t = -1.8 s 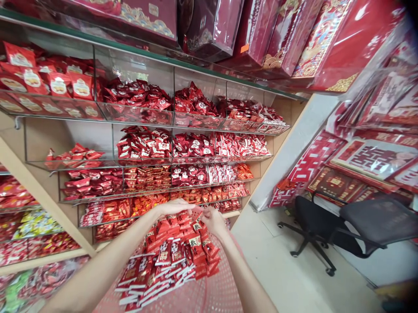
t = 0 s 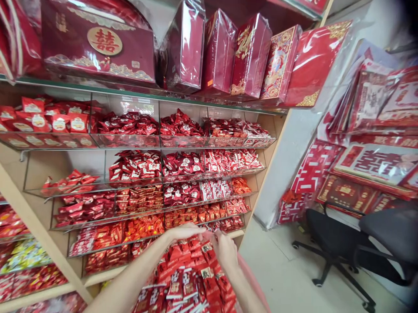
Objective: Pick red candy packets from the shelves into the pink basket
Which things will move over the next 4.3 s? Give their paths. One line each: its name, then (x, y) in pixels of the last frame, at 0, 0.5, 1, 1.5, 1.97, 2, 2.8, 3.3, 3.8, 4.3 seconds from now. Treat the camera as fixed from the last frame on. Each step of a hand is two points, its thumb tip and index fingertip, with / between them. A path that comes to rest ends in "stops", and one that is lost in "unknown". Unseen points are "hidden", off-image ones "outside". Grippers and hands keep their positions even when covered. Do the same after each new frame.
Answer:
pink plastic basket: (193, 294) (200, 260) (189, 245) (197, 246) (210, 247) (211, 248) (193, 259) (187, 252) (188, 251) (189, 255)
left hand: (204, 229)/(201, 242) (212, 216)/(210, 225) (197, 209)/(195, 215) (199, 207)/(199, 211) (204, 205)/(201, 209) (203, 205)/(200, 210) (188, 209)/(187, 213) (187, 207)/(185, 209) (185, 207)/(184, 206) (185, 212)/(187, 209)
right hand: (216, 235)/(215, 239) (224, 221)/(222, 221) (207, 210)/(207, 212) (209, 207)/(208, 207) (212, 205)/(210, 205) (212, 205)/(210, 205) (200, 209)/(199, 209) stops

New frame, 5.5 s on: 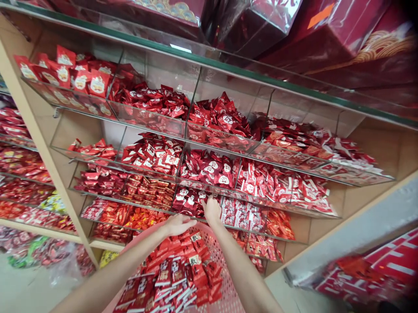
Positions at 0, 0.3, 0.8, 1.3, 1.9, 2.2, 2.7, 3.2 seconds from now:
pink plastic basket: (175, 283) (175, 281) (175, 285) (174, 293) (171, 303) (170, 306) (174, 298) (171, 296)
dark red candy packet: hidden hidden (206, 200) (209, 221) (205, 230) (204, 231) (206, 233) (214, 301)
left hand: (196, 221)/(188, 230) (196, 222)/(191, 228) (196, 221)/(192, 225) (196, 221)/(193, 226) (196, 221)/(193, 223) (196, 220)/(193, 224) (194, 213)/(197, 215) (192, 211)/(194, 211)
right hand: (203, 200)/(209, 200) (203, 199)/(208, 199) (207, 195)/(205, 196) (219, 220)/(217, 222) (214, 229)/(216, 233) (214, 230)/(215, 233) (218, 230)/(218, 234) (218, 287)/(221, 286)

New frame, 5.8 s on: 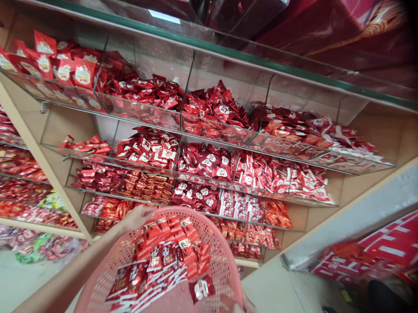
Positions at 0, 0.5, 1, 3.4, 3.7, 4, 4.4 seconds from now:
pink plastic basket: (161, 278) (160, 277) (162, 276) (162, 272) (163, 270) stops
dark red candy packet: (202, 289) (200, 281) (202, 279) hidden hidden hidden hidden
left hand: (157, 216)/(160, 213) (151, 214)/(155, 209) (153, 215)/(158, 211) (151, 211)/(155, 207) stops

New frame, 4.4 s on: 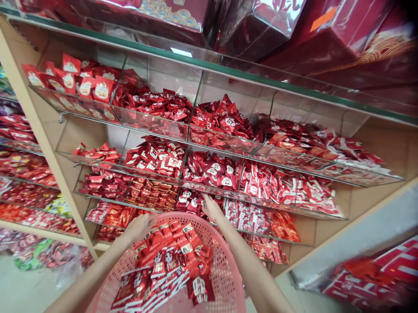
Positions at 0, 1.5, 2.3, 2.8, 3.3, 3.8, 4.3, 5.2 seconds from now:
pink plastic basket: (166, 280) (163, 287) (163, 288) (165, 285) (167, 281) (167, 283) (163, 286) (164, 285)
dark red candy packet: (203, 205) (200, 259) (198, 288) (201, 285) (199, 286) (199, 286) (200, 285) hidden
dark red candy packet: hidden hidden hidden hidden hidden (195, 204) (199, 256) (207, 282)
right hand: (204, 207)/(201, 193) (198, 252)/(199, 249) outside/(203, 306) (204, 267)/(204, 262) (195, 195)/(194, 199) (196, 195)/(197, 198) (205, 247)/(208, 242) (219, 276)/(209, 269)

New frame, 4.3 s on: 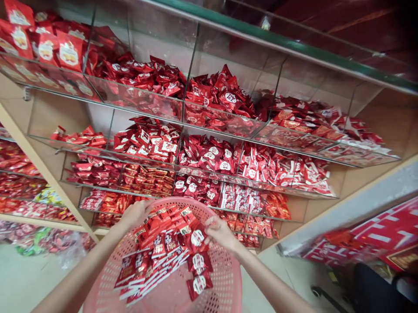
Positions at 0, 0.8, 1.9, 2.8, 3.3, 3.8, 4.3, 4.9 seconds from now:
dark red candy packet: (197, 238) (205, 259) (206, 258) (205, 259) (206, 258) hidden hidden hidden
dark red candy packet: hidden hidden hidden (198, 190) (198, 239) (200, 258) (201, 276) (206, 274)
right hand: (203, 229)/(206, 225) (216, 254)/(207, 248) (189, 190)/(196, 177) (196, 188)/(201, 182) (196, 242)/(199, 235) unknown

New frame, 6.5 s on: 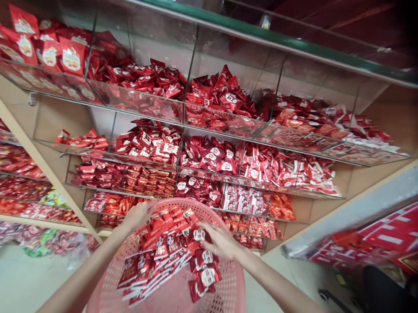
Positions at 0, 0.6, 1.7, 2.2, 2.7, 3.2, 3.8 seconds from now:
dark red candy packet: (199, 236) (190, 273) (186, 276) stops
right hand: (204, 242)/(197, 223) (197, 279)/(186, 264) (198, 194)/(198, 200) (204, 186)/(203, 189) (207, 193)/(206, 193) (210, 191)/(201, 185) (206, 194)/(198, 190)

